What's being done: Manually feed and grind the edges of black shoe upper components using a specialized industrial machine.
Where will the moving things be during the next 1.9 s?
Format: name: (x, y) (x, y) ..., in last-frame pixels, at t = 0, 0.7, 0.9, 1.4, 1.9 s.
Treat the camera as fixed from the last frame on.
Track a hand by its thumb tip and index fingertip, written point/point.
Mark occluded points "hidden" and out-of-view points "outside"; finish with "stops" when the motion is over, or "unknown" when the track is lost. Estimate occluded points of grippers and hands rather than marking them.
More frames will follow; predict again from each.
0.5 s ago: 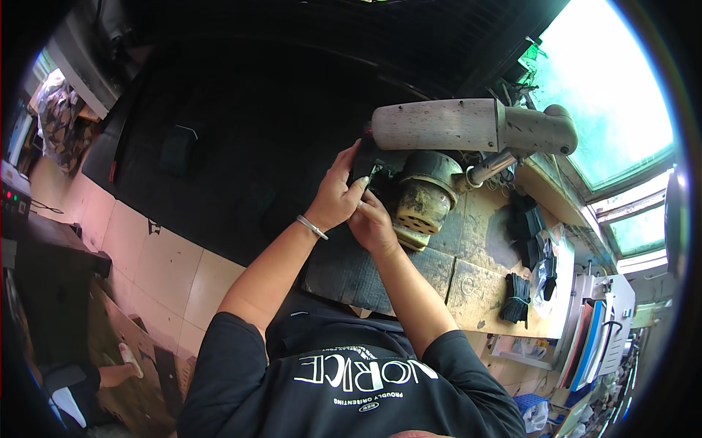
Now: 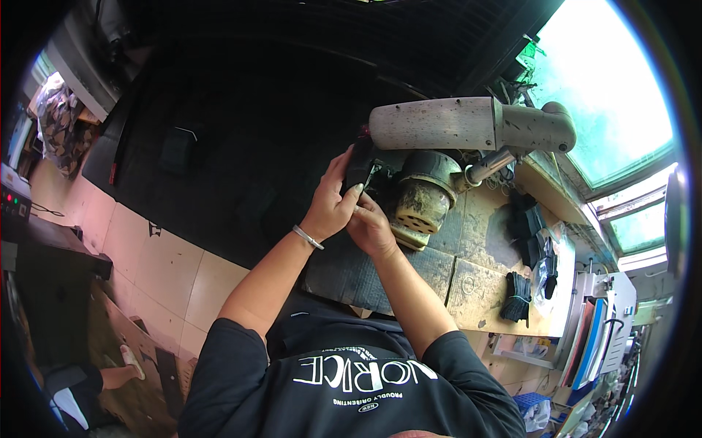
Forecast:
stack of black shoe upper pieces: (358, 169) (348, 167) (354, 171) (359, 222) (404, 270)
left hand: (357, 188)/(353, 148) (350, 188)/(345, 154) (354, 190)/(353, 163) (356, 237)/(364, 219) (411, 286)/(430, 268)
right hand: (355, 206)/(343, 187) (351, 206)/(344, 182) (354, 211)/(349, 186) (363, 260)/(385, 218) (417, 290)/(438, 265)

